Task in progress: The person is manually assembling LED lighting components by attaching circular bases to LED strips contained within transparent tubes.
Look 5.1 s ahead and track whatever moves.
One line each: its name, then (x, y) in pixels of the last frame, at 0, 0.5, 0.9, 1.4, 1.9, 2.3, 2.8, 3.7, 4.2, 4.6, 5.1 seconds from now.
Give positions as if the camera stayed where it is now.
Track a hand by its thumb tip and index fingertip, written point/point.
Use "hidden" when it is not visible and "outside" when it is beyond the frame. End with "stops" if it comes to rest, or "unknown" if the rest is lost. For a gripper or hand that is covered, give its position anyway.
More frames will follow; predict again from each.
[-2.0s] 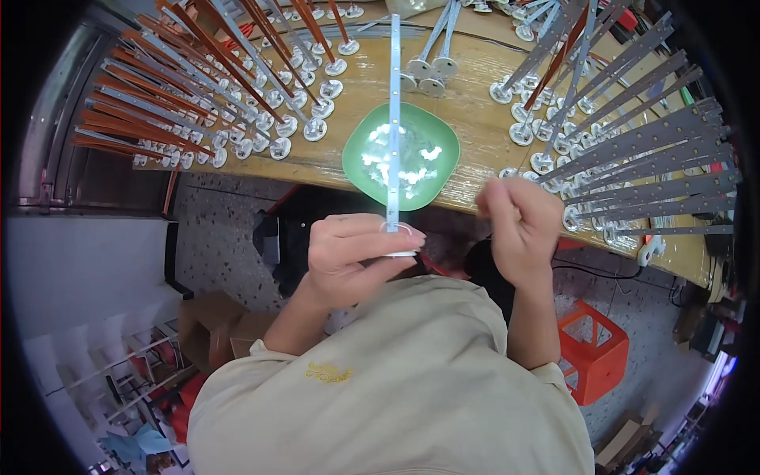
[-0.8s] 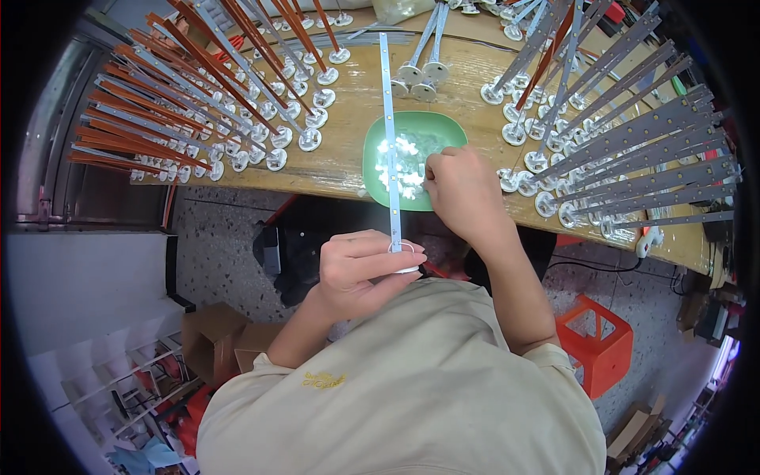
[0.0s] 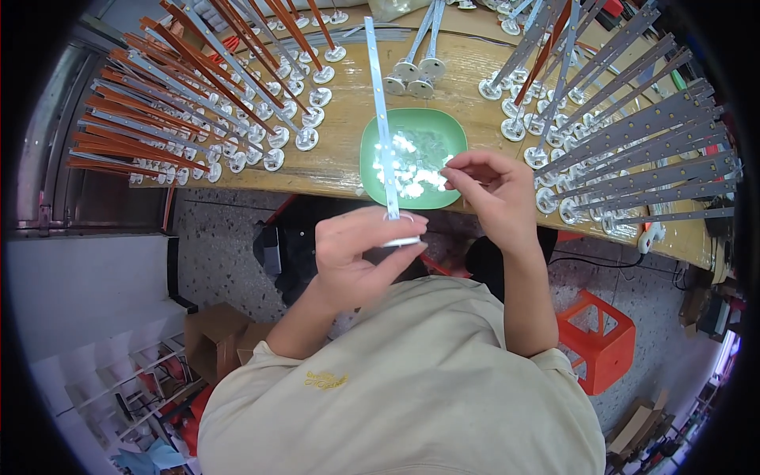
LED strip with round white base: (384, 134) (438, 129) (469, 139) (488, 119) (502, 127) (536, 166) (542, 170) (525, 83) (462, 17) (457, 28) (452, 41)
small shiny metal piece: (446, 171) (452, 181) (461, 182) (470, 219) (475, 220) (503, 224) hidden hidden hidden hidden hidden
left hand: (415, 243)/(418, 225) (441, 216)/(433, 166) (447, 217)/(434, 160) (459, 227)/(436, 171) (455, 223)/(449, 170) (470, 223)/(488, 170) (486, 236)/(495, 178) (470, 152)/(486, 133) (460, 62)/(455, 67) (450, 84)/(444, 77) (509, 152)/(508, 144)
right hand: (447, 176)/(446, 168) (458, 208)/(460, 197) (462, 210)/(481, 194) (473, 222)/(473, 213) (482, 222)/(483, 215) (505, 229)/(523, 225) (500, 226)/(514, 224) (524, 243)/(534, 235) (546, 262)/(545, 257) (531, 259)/(534, 259) (535, 255)/(535, 253)

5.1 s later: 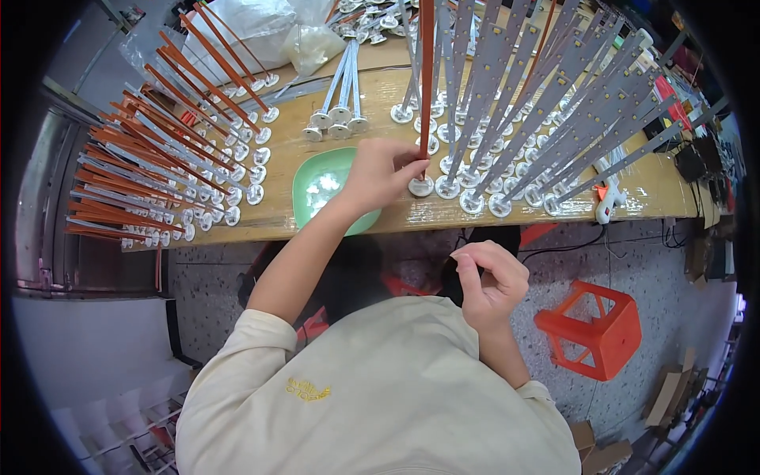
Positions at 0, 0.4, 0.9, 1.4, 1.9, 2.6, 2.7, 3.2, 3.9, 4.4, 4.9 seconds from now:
LED strip with round white base: (425, 101) (362, 120) (328, 138) (289, 152) (282, 162) (249, 163) (252, 167) (243, 164) (315, 146) (387, 141) (449, 179)
small shiny metal piece: hidden hidden hidden hidden hidden hidden hidden (343, 200) (375, 222) (398, 234) (420, 246)
left hand: (426, 166)/(426, 160) (382, 163)/(395, 156) (350, 218)/(382, 197) (343, 240)/(371, 213) (348, 247)/(372, 224) (320, 255)/(325, 226) (322, 258)/(324, 229) (331, 254)/(328, 220) (362, 250)/(362, 209) (383, 240)/(379, 187) (402, 247)/(392, 199)
right hand: (461, 255)/(460, 253) (418, 223)/(434, 189) (393, 235)/(389, 221) (385, 243)/(378, 228) (381, 248)/(371, 235) (352, 207)/(347, 198) (349, 212)/(347, 204) (355, 209)/(354, 201) (395, 229)/(391, 217) (403, 240)/(411, 227) (426, 251)/(442, 242)

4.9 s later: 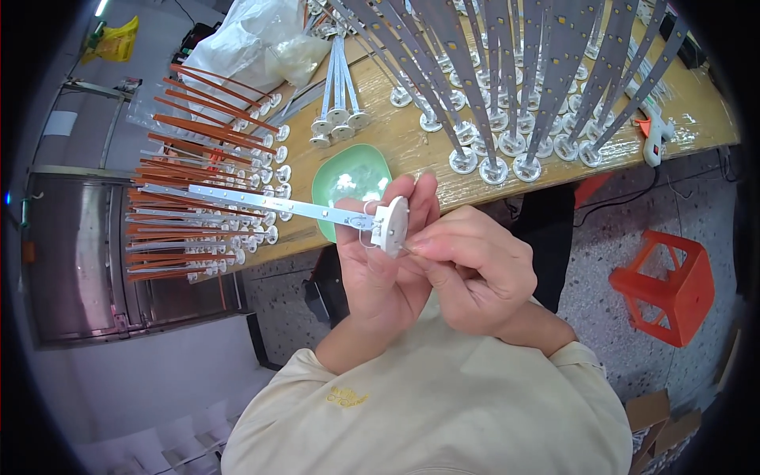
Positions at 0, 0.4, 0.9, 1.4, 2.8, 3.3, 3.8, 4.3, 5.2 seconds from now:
LED strip with round white base: (297, 208) (281, 232) (266, 224) (263, 236) (318, 106) (325, 85) (319, 66) (326, 76) hidden
LED strip with round white base: (390, 55) (390, 55) (390, 55) (390, 55) (390, 55) (390, 55) (390, 55) (390, 55) (290, 91)
left hand: (368, 257)/(365, 202) (363, 296)/(353, 230) (363, 335)/(358, 253) (359, 319)/(334, 237) (315, 131)/(312, 141) (340, 114)/(325, 117) (302, 80)/(312, 78) (317, 96)/(312, 103) (357, 131)/(365, 150)
right hand: (415, 249)/(423, 240) (401, 263)/(407, 254) (386, 290)/(394, 280) (390, 270)/(400, 258) (514, 257)/(500, 257) (515, 256)/(503, 258) (514, 250)/(505, 253) (507, 252)/(500, 254) (438, 252)/(440, 239)

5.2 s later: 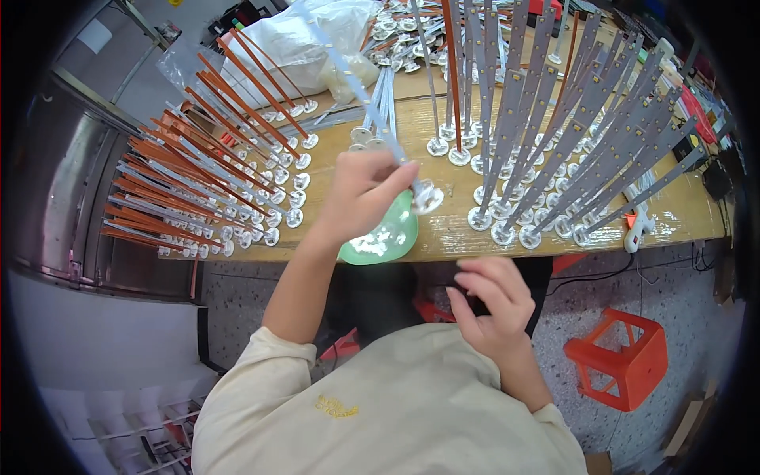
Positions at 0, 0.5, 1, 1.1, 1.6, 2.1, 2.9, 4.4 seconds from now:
LED strip with round white base: (368, 107) (371, 196) (357, 209) (351, 211) (358, 203) (322, 210) (311, 228) (350, 213)
left hand: (414, 166)/(409, 184) (357, 229)/(398, 263) (377, 236)/(403, 207) (378, 238)/(400, 206) (362, 229)/(404, 210) (380, 290)/(338, 226) (377, 299)/(374, 292) (423, 282)/(420, 276)
right hand: (453, 290)/(462, 278) (401, 300)/(407, 279) (406, 299)/(407, 276) (404, 300)/(407, 277) (404, 300)/(404, 281) (398, 306)/(393, 295) (395, 291)/(388, 279) (437, 281)/(433, 273)

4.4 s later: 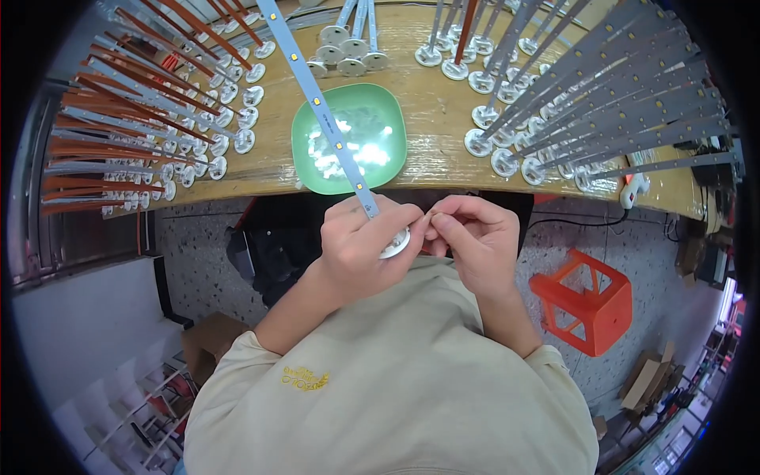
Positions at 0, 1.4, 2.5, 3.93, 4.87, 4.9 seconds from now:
LED strip with round white base: (331, 128) (391, 136) (364, 38) outside hidden hidden
small shiny metal piece: (430, 214) (459, 214) hidden hidden hidden hidden
left hand: (419, 220)/(418, 214) (440, 211)/(483, 176) (432, 164)/(452, 127) (411, 34)/(393, 35) (429, 42)/(424, 24) (431, 44)/(425, 28)
right hand: (437, 220)/(431, 209) (470, 221)/(477, 214) (464, 251)/(477, 241) (472, 242)/(478, 241) stops

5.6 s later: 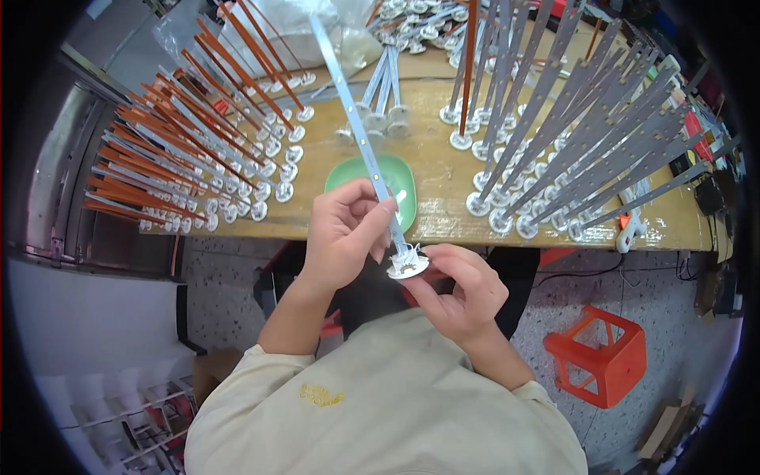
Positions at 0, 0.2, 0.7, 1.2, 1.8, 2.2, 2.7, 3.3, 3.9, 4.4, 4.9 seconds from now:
LED strip with round white base: (366, 148) (384, 162) (369, 180) (356, 183) (307, 182) (317, 179) (330, 178) (333, 179) (367, 188) (351, 183) (358, 172)
small shiny metal piece: hidden hidden hidden hidden hidden hidden hidden (385, 220) (396, 248) (394, 257) (414, 252)
left hand: (394, 206)/(397, 206) (392, 243)/(402, 245) (371, 301)/(382, 263) (357, 299)/(372, 271) (329, 285)/(338, 254) (338, 289)/(344, 259) (347, 285)/(352, 254) (356, 282)/(361, 251) (380, 307)/(390, 262) (377, 294)/(379, 251) (380, 271)/(390, 231)
right hand: (405, 271)/(428, 252) (402, 280)/(404, 261) (387, 290)/(373, 275) (373, 298)/(361, 287) (376, 226)/(367, 221) (377, 225)/(370, 219) (386, 208)/(379, 193) (395, 224)/(393, 216) (404, 257)/(399, 250) (401, 265)/(402, 255) (420, 260)/(426, 252)

